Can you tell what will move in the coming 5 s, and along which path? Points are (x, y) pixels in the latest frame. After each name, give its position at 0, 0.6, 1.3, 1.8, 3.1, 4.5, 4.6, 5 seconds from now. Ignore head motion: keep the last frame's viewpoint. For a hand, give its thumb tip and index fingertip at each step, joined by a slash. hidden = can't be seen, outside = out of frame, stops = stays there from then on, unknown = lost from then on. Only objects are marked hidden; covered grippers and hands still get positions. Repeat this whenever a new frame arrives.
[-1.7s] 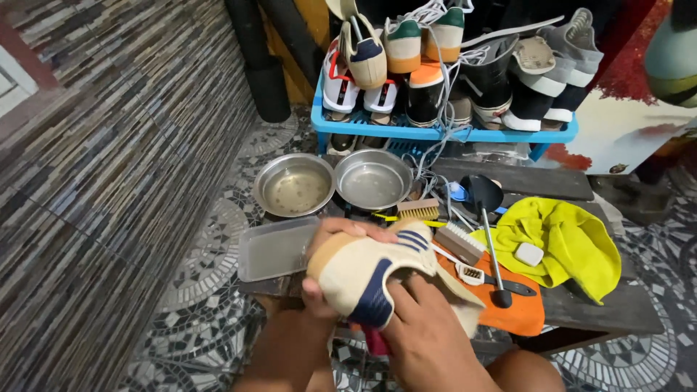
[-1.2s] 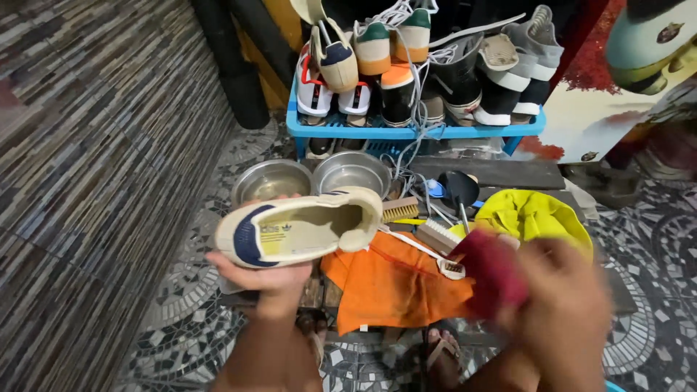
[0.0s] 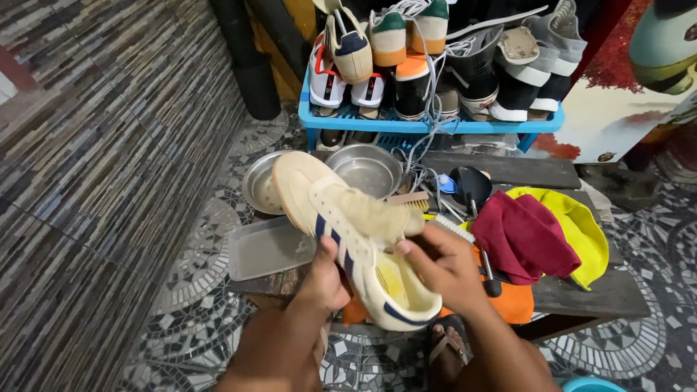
cream sneaker with navy stripes: (354, 240) (302, 260) (394, 282) (349, 229) (309, 267) (308, 223) (314, 223) (318, 227)
red toothbrush: hidden hidden hidden hidden (393, 250) (380, 176) (377, 177) (376, 186)
left hand: (324, 232)/(372, 203) (284, 259)/(299, 194) (420, 301)/(415, 233) (345, 268)/(347, 221) (267, 282)/(298, 226) (276, 210)/(301, 188) (285, 209)/(308, 189) (285, 210)/(310, 192)
right hand: (400, 244)/(394, 228) (444, 241)/(411, 210) (453, 221)/(460, 196) (413, 290)/(407, 257) (417, 282)/(411, 263) (397, 196)/(401, 181) (395, 193)/(398, 187) (390, 195)/(392, 192)

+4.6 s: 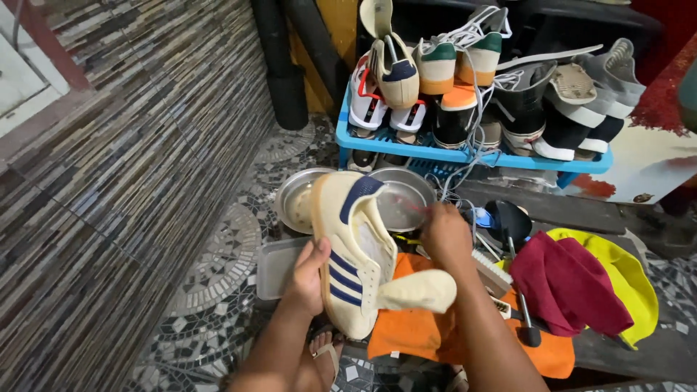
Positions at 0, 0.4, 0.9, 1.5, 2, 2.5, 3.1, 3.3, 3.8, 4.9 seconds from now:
cream sneaker with navy stripes: (353, 253) (355, 256) (365, 259) (367, 262) (367, 264) (368, 269) (367, 267) (363, 265) (368, 262) (362, 261)
red toothbrush: (412, 205) (410, 214) (412, 220) (429, 200) (421, 221) (427, 200) (424, 206) (424, 228) (441, 195) (486, 213)
left hand: (326, 237)/(348, 216) (324, 236)/(349, 219) (326, 227)/(358, 211) (329, 227)/(361, 214) (326, 228)/(362, 215) (334, 236)/(362, 222) (344, 254)/(358, 221) (335, 250)/(351, 220) (326, 241)/(362, 219) (343, 267)/(361, 228)
right hand: (429, 223)/(432, 218) (424, 224)/(425, 222) (426, 238)/(435, 238) (438, 228)/(440, 241) (430, 235)/(438, 249) (439, 226)/(440, 242) (436, 229)/(439, 247) (434, 239)/(437, 255) (453, 223)/(441, 244) (502, 240)/(511, 228)

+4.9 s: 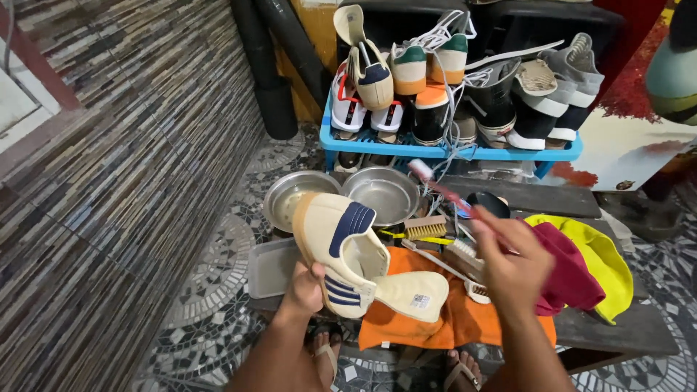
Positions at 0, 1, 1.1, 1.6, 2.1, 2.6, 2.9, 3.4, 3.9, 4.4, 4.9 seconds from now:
cream sneaker with navy stripes: (344, 253) (358, 260) (355, 261) (364, 268) (377, 273) (368, 265) (356, 260) (355, 258) (344, 257) (347, 260) (341, 256)
red toothbrush: (455, 199) (447, 279) (439, 282) (419, 293) (460, 295) (432, 280) (426, 277) (440, 280) (438, 273) (440, 270) (457, 265)
left hand: (324, 258)/(343, 222) (340, 281)/(359, 244) (337, 287)/(349, 241) (339, 293)/(361, 244) (346, 292)/(375, 246) (341, 288)/(361, 239) (336, 289)/(350, 238) (329, 287)/(343, 238) (329, 290)/(342, 240) (326, 298)/(339, 243) (323, 291)/(335, 242)
right hand: (472, 223)/(478, 211) (440, 284)/(455, 277) (430, 289)/(435, 278) (416, 292)/(413, 281) (457, 296)/(444, 288) (430, 283)/(424, 272) (423, 281)/(427, 270) (436, 286)/(439, 272) (443, 287)/(444, 273) (447, 275)/(444, 266) (471, 269)/(469, 264)

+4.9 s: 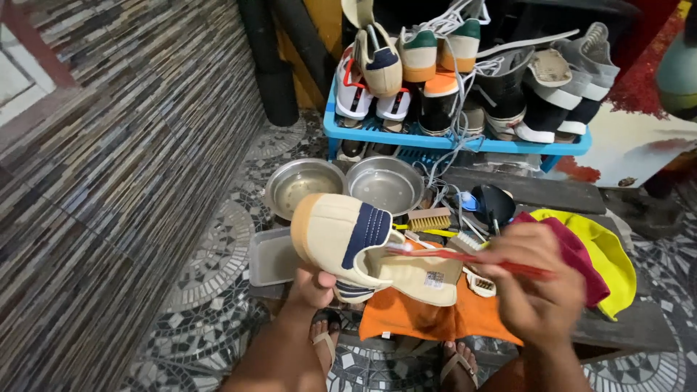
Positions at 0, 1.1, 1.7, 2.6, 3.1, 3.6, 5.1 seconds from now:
cream sneaker with navy stripes: (346, 246) (369, 253) (361, 249) (374, 256) (391, 263) (390, 264) (358, 255)
red toothbrush: (468, 259) (451, 264) (469, 266) (489, 283) (459, 278) (482, 292) (443, 279)
left hand: (328, 281)/(340, 231) (346, 296)/(358, 229) (333, 287)/(343, 220) (344, 291)/(365, 218) (360, 293)/(391, 263) (356, 295)/(390, 253) (316, 289)/(333, 243)
right hand: (483, 264)/(481, 259) (446, 267)/(442, 261) (475, 268)/(471, 266) (473, 282)/(471, 278) (453, 281)/(444, 264) (468, 292)/(466, 284) (436, 283)/(435, 263)

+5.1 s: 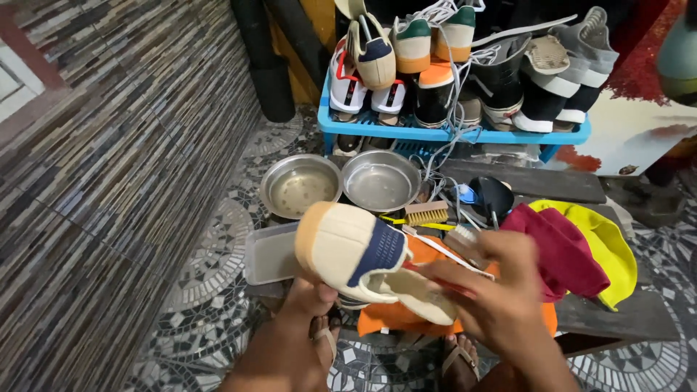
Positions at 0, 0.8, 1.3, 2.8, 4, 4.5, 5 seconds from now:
cream sneaker with navy stripes: (354, 255) (351, 247) (358, 255) (354, 252) (370, 263) (367, 263) (359, 259)
red toothbrush: (438, 280) (464, 272) (441, 267) (457, 281) (433, 290) (451, 297) (436, 280)
left hand: (311, 291)/(329, 243) (326, 287)/(342, 223) (338, 300)/(338, 221) (314, 285)/(334, 248) (335, 292)/(350, 225) (336, 280)/(353, 225) (345, 285)/(368, 226)
right hand: (430, 284)/(429, 264) (465, 276)/(477, 262) (441, 274)/(440, 252) (478, 287)/(466, 276) (415, 279)/(413, 272) (456, 297)/(453, 283) (418, 282)/(423, 264)

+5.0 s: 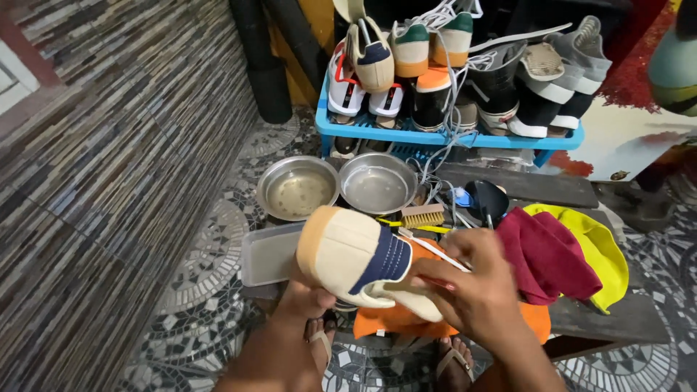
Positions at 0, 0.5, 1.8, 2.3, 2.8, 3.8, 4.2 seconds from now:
cream sneaker with navy stripes: (356, 259) (373, 264) (360, 258) (354, 261) (349, 259) (342, 254) (351, 256)
red toothbrush: (432, 281) (463, 306) (448, 297) (434, 280) (456, 279) (453, 273) (481, 284)
left hand: (342, 285)/(365, 227) (343, 298)/(374, 237) (328, 292)/(357, 234) (332, 304)/(354, 241) (332, 303)/(347, 235) (337, 299)/(340, 226) (340, 297)/(338, 222)
right hand: (415, 282)/(420, 264) (440, 295)/(442, 278) (444, 298)/(444, 284) (421, 279)/(418, 266) (455, 285)/(465, 265) (458, 276)/(467, 256) (501, 279)/(496, 274)

